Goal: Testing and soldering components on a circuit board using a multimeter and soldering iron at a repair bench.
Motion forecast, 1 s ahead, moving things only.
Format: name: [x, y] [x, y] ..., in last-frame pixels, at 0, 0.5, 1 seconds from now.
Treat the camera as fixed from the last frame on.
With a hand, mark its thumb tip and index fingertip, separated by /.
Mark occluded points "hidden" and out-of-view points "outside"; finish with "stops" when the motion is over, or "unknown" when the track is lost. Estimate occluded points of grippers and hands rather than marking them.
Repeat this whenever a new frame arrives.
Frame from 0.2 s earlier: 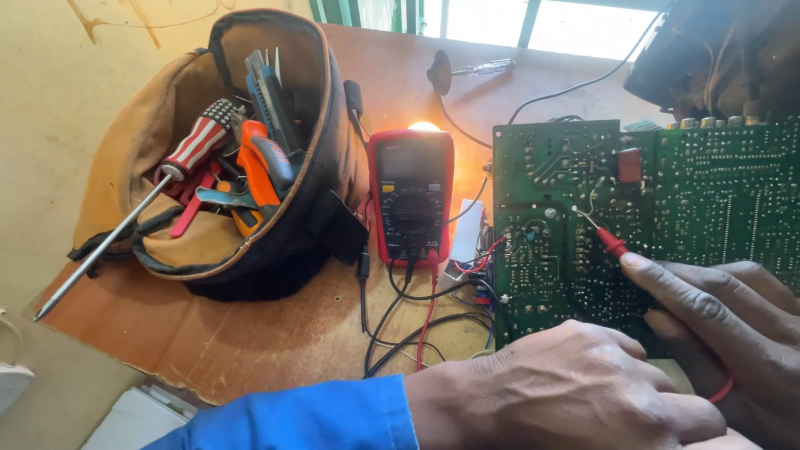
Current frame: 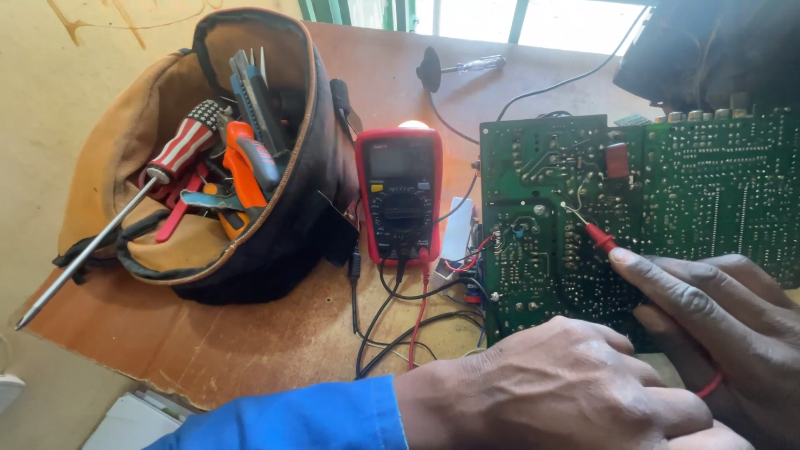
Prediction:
red multimeter test probe: [605, 243] [686, 245] [711, 282]
left hand: [669, 438]/[666, 420] outside/[673, 445] outside
right hand: [645, 311]/[621, 251] [707, 297]/[706, 257] [711, 303]/[725, 284]

